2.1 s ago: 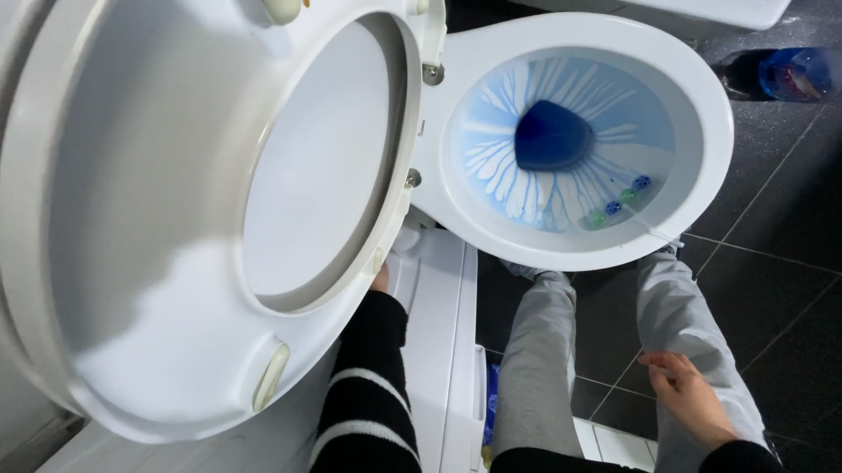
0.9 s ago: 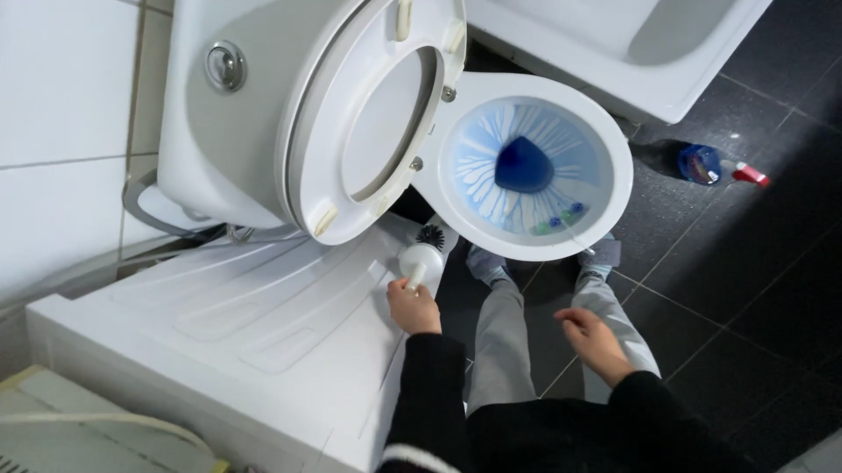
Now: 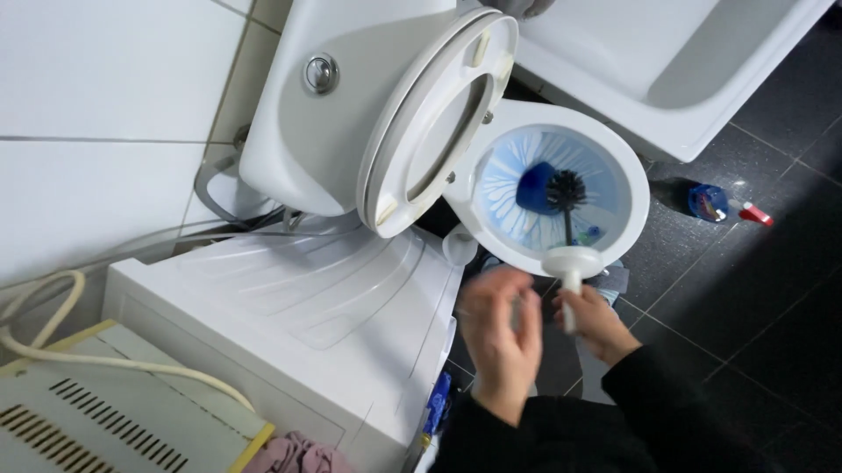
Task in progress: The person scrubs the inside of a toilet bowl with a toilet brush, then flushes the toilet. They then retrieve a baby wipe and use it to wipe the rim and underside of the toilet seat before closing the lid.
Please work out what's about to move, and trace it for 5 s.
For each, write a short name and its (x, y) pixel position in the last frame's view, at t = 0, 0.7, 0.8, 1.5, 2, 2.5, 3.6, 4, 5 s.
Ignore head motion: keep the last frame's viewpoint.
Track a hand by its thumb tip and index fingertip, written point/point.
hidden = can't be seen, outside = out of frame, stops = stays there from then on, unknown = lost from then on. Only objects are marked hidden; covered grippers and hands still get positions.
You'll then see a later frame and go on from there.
white toilet brush with black bristles: (571, 259) (561, 257) (555, 256) (525, 223) (512, 214) (511, 221) (535, 187) (539, 177) (524, 206)
left hand: (519, 293)/(515, 277) (335, 47)/(342, 47) (340, 45)/(348, 50) (343, 43)/(349, 53) (342, 47)/(347, 59) (344, 47)/(348, 58) (345, 41)/(351, 53) (342, 41)/(351, 52) (337, 49)/(351, 56)
right hand: (561, 290)/(559, 294) (567, 279)/(574, 254) (560, 273)/(567, 249) (536, 245)/(540, 224) (515, 233)/(528, 215) (512, 240)/(525, 223) (537, 195)/(541, 192) (540, 184)/(547, 180) (524, 220)/(534, 205)

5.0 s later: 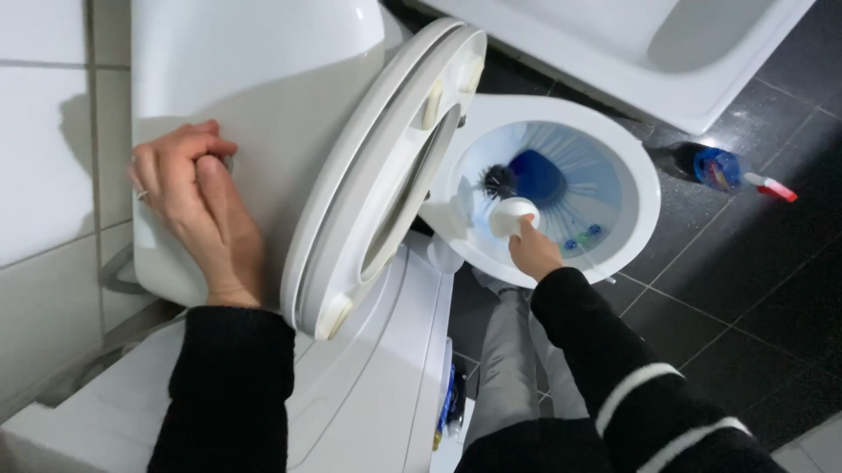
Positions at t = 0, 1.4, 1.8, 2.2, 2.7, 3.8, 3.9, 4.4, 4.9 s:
white toilet brush with black bristles: (512, 217) (538, 246) (539, 248) (501, 231) (515, 234) (523, 239) (524, 233) (525, 215) (528, 216)
left hand: (199, 156)/(230, 148) (191, 155)/(224, 148) (189, 154)/(222, 146) (189, 157)/(221, 147) (183, 156)/(220, 148) (165, 168)/(211, 152) (163, 169)/(211, 152) (169, 163)/(208, 147) (176, 167)/(215, 151)
right hand: (513, 236)/(523, 213) (550, 271)/(551, 240) (563, 273)/(555, 238) (518, 264)/(523, 233) (526, 263)/(532, 232) (540, 261)/(543, 238) (544, 255)/(543, 231) (543, 237)/(544, 207) (559, 233)/(551, 205)

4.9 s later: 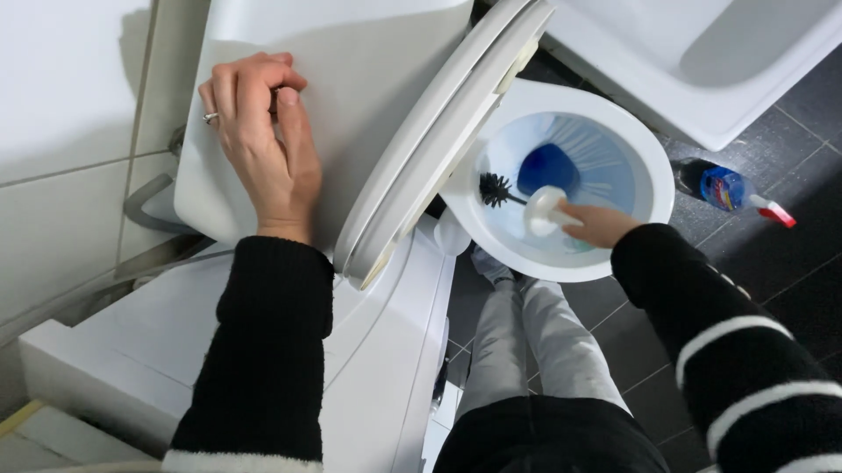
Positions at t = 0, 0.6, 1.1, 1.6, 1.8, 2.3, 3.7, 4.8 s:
white toilet brush with black bristles: (543, 210) (591, 242) (552, 237) (544, 206) (560, 229) (609, 214) (537, 167) (577, 197)
left hand: (281, 92)/(301, 87) (285, 89)/(301, 86) (298, 91)/(308, 85) (302, 88)/(309, 83) (303, 88)/(311, 84) (301, 81)/(310, 78) (295, 92)/(309, 86) (295, 87)/(308, 84)
right hand: (572, 231)/(566, 203) (614, 248)/(604, 231) (573, 250)/(572, 236) (560, 224)/(560, 210) (575, 245)/(568, 230) (604, 227)/(600, 224) (548, 188)/(540, 193) (573, 212)/(573, 200)

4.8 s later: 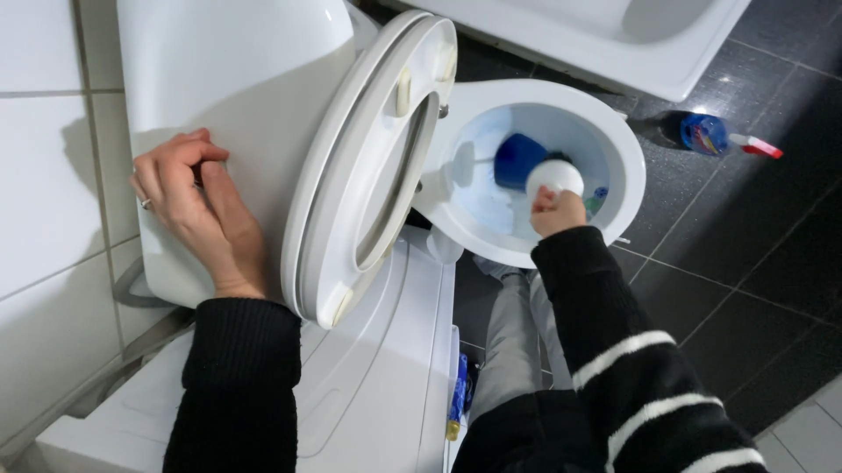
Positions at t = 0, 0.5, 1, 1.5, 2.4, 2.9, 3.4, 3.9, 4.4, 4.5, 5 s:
white toilet brush with black bristles: (554, 183) (525, 169) (512, 218) (507, 191) (501, 222) (516, 187) (504, 223) (504, 233) (514, 198) (520, 198) (523, 192)
right hand: (553, 198)/(550, 186) (543, 182)/(537, 188) (523, 230)/(527, 219) (514, 223)/(523, 200) (512, 240)/(519, 210) (516, 216)/(528, 191) (515, 248)/(520, 217) (514, 258)/(521, 227) (523, 225)/(533, 203) (522, 218)/(536, 198) (528, 211)/(539, 201)

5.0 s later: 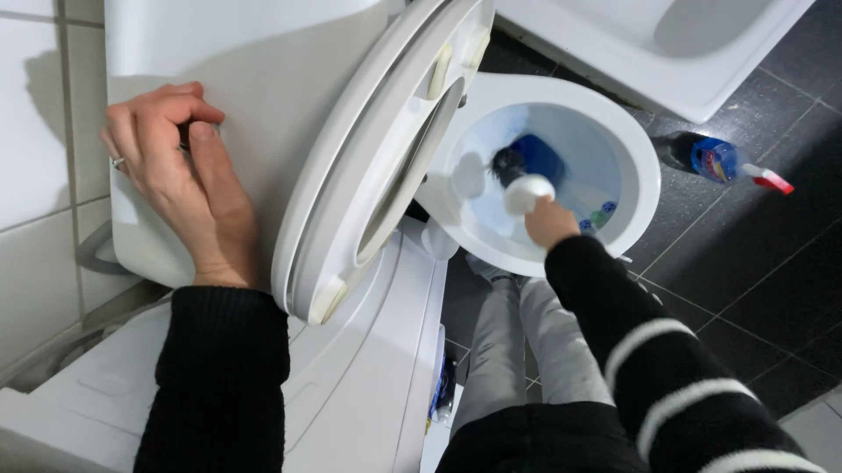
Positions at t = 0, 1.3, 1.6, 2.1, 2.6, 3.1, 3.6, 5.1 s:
white toilet brush with black bristles: (528, 194) (539, 223) (590, 212) (593, 203) (601, 256) (554, 251) (608, 226) (621, 195)
blue and green ball toilet rim freshener: (596, 219) (596, 219) (586, 225) (572, 235) (545, 239) (496, 226) stops
left hand: (191, 126)/(215, 119) (178, 120)/(207, 117) (183, 124)/(209, 119) (169, 125)/(201, 123) stops
right hand: (531, 215)/(543, 206) (564, 257)/(564, 220) (601, 243)/(600, 213) (616, 228)/(612, 192) (617, 286)/(620, 252) (567, 274)/(570, 238) (604, 261)/(596, 217) (619, 206)/(622, 201)

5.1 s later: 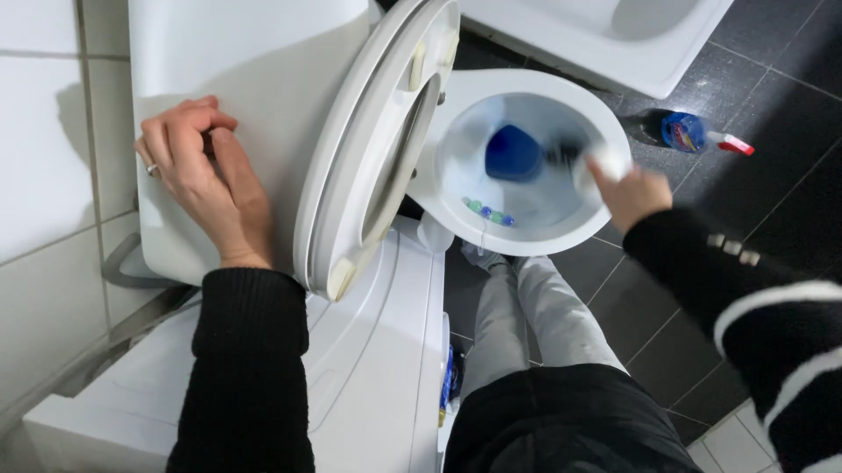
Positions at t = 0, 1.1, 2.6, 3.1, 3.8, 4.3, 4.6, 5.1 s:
white toilet brush with black bristles: (599, 171) (605, 214) (502, 176) (527, 178) (545, 170) (535, 173) (520, 163) (521, 171)
left hand: (212, 136)/(229, 127) (213, 131)/(230, 128) (235, 121)/(239, 121) (213, 143)/(217, 152) (195, 160)/(204, 164) (212, 152)/(216, 158) (193, 165)/(205, 177) (217, 166)/(223, 164)
right hand: (598, 181)/(601, 177) (615, 222)/(597, 185) (509, 190)/(512, 183) (533, 191)/(524, 191) (560, 177)/(551, 157) (546, 178)/(543, 163) (527, 173)/(528, 157) (531, 179)/(530, 164)

